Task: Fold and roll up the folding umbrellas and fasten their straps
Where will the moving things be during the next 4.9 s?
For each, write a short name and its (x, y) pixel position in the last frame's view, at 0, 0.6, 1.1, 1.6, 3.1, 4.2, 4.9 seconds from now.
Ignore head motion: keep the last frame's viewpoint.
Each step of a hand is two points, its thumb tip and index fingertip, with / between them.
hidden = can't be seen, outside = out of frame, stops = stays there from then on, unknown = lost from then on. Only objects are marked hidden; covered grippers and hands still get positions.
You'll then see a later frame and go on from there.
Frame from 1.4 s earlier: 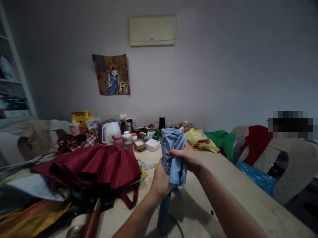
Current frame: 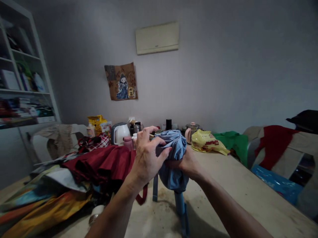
light blue folding umbrella: (174, 167) (180, 162) (183, 160) (183, 157) (189, 150) (182, 154) (179, 158)
left hand: (164, 145)/(164, 147) (183, 187)/(186, 176) (187, 182)/(185, 174) (188, 181)/(186, 179) (186, 181)/(182, 178) (175, 164)/(168, 156) (185, 175)/(169, 163)
right hand: (168, 162)/(166, 143) (179, 152)/(176, 140) (181, 142)/(196, 125) (180, 142)/(188, 129) (184, 142)/(187, 137) (177, 150)/(180, 144) (179, 148)/(182, 139)

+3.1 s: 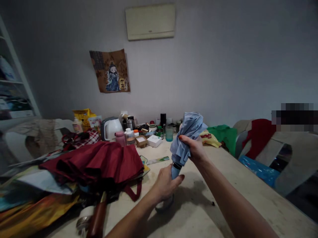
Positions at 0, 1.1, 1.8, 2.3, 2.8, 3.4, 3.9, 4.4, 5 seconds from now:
light blue folding umbrella: (184, 144) (178, 149) (174, 153) (176, 153) (175, 151) (175, 150) (177, 151) (171, 152) (164, 149)
left hand: (181, 175)/(177, 172) (169, 160)/(163, 151) (180, 170)/(164, 159) (169, 163)/(170, 170) (168, 165)/(162, 157) (185, 173)/(164, 145) (181, 167)/(177, 161) (178, 170)/(173, 167) (168, 163)/(164, 157)
right hand: (179, 136)/(182, 132) (172, 145)/(176, 138) (175, 142)/(177, 133) (179, 137)/(181, 128) (180, 133)/(183, 129) (177, 137)/(179, 129) (166, 144)/(190, 118) (174, 146)/(189, 115) (182, 139)/(180, 141)

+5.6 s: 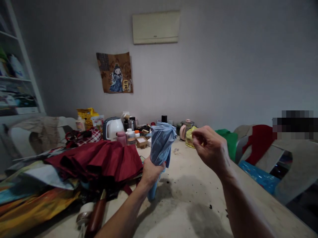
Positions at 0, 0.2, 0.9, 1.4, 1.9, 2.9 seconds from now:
light blue folding umbrella: (160, 149) (163, 151) (169, 152) (176, 156) (174, 157) (176, 177)
left hand: (165, 163)/(161, 159) (166, 164)/(162, 160) (167, 169)/(165, 161) (176, 180)/(174, 169) (175, 178)/(174, 167) (159, 197)/(187, 190)
right hand: (194, 135)/(191, 138) (183, 141)/(179, 140) (172, 147)/(178, 125) (181, 139)/(189, 125) (176, 136)/(188, 129) (177, 149)/(175, 129)

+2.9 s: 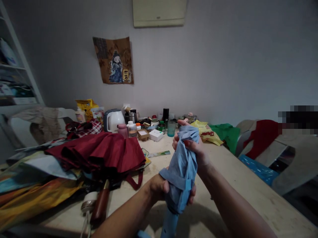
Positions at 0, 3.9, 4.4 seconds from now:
light blue folding umbrella: (182, 171) (167, 161) (154, 154)
left hand: (165, 190)/(192, 183) (164, 181)/(174, 174) (160, 156)/(158, 155)
right hand: (184, 142)/(180, 121) (169, 154)/(170, 155) (166, 145)/(175, 154)

